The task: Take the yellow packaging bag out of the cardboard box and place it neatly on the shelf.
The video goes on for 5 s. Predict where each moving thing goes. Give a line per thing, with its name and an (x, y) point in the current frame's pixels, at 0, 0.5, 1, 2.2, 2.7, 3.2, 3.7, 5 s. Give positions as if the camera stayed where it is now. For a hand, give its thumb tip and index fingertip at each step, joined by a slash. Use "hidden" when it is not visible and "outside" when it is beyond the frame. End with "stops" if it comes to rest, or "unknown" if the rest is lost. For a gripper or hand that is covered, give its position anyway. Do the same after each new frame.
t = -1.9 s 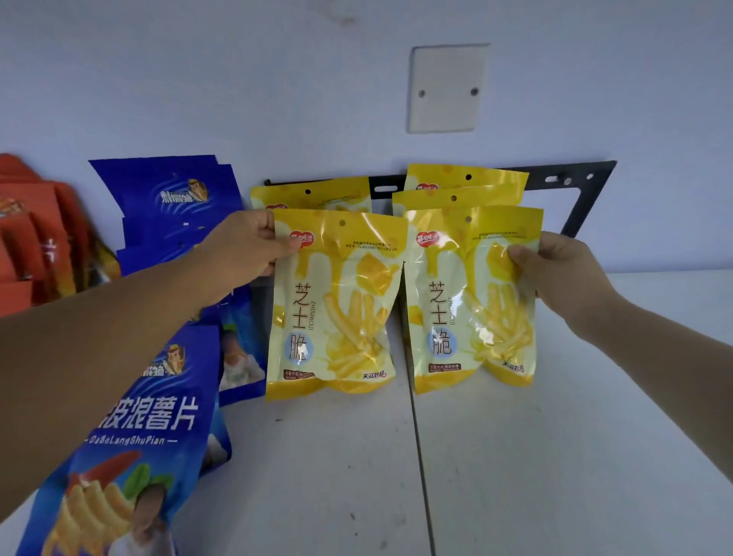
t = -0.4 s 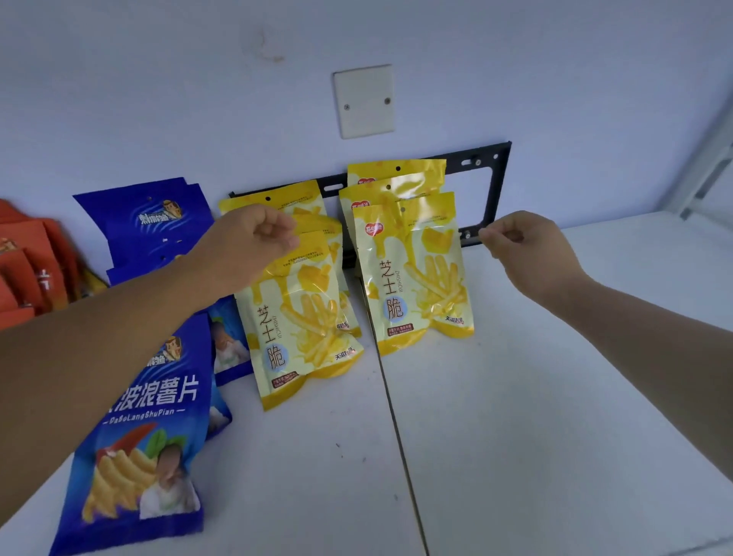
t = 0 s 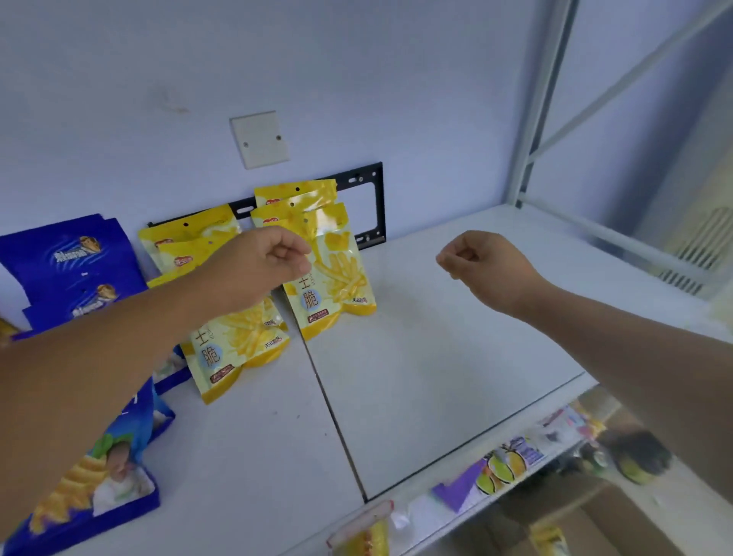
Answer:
left hand: (309, 266)/(312, 254) (564, 281)/(562, 269) outside outside outside outside outside outside
right hand: (442, 255)/(446, 264) (649, 300)/(650, 311) outside outside outside outside outside outside

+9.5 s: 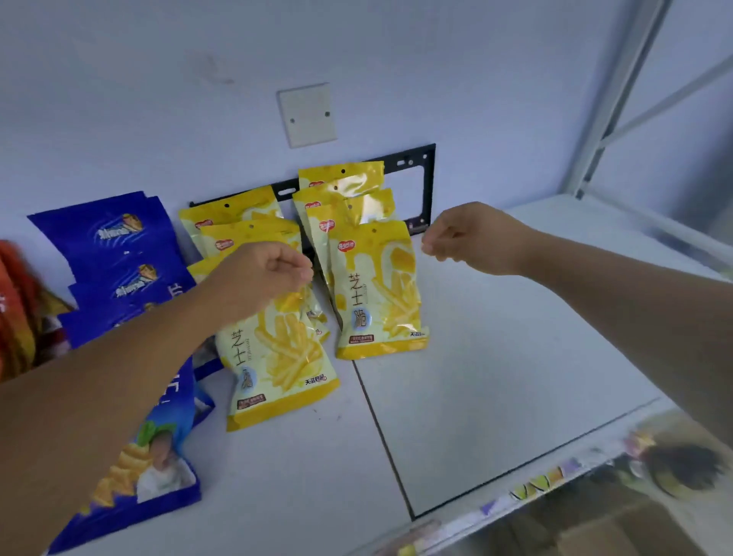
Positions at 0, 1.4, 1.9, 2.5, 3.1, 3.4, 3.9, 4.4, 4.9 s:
left hand: (310, 274)/(311, 268) outside outside outside outside outside outside outside outside
right hand: (426, 247)/(428, 252) outside outside outside outside outside outside outside outside

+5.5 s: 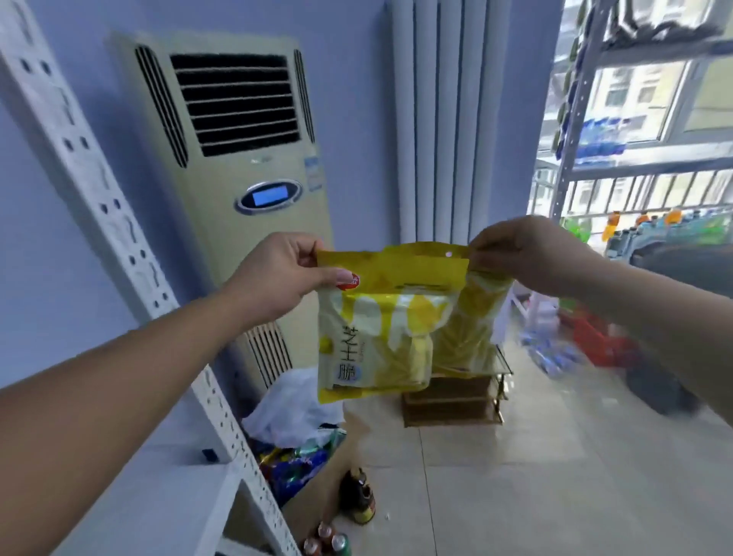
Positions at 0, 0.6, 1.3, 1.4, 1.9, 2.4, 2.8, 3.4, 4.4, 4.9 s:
yellow cheese crisps bag: (384, 324) outside hidden hidden hidden hidden hidden hidden hidden hidden
yellow cheese crisps bag: (470, 312) (227, 390) hidden hidden hidden hidden hidden hidden hidden hidden
left hand: (358, 280)/(336, 280) outside unknown
right hand: (475, 258)/(468, 260) (224, 289)/(216, 297) unknown

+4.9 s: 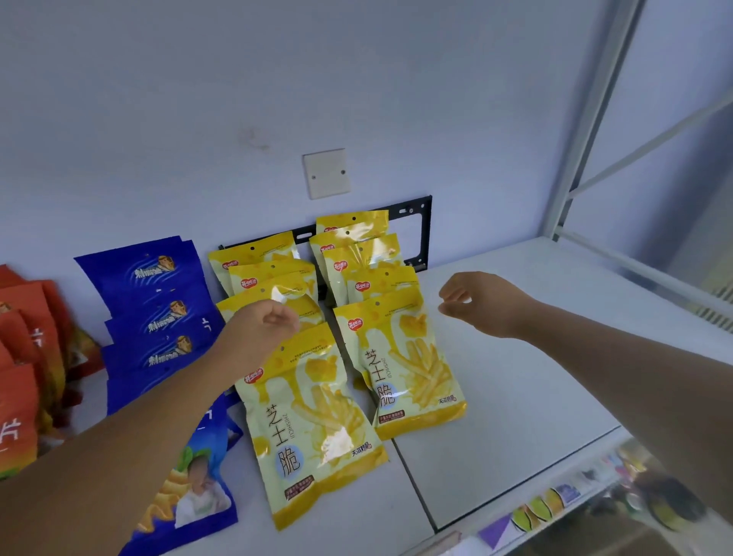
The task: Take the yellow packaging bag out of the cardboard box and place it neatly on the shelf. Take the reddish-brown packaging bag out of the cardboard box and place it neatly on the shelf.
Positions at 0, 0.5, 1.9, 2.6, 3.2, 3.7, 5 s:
left hand: (300, 319)/(297, 317) (470, 320)/(470, 313) outside outside outside outside outside
right hand: (441, 304)/(443, 298) (610, 327)/(609, 321) outside outside outside outside outside

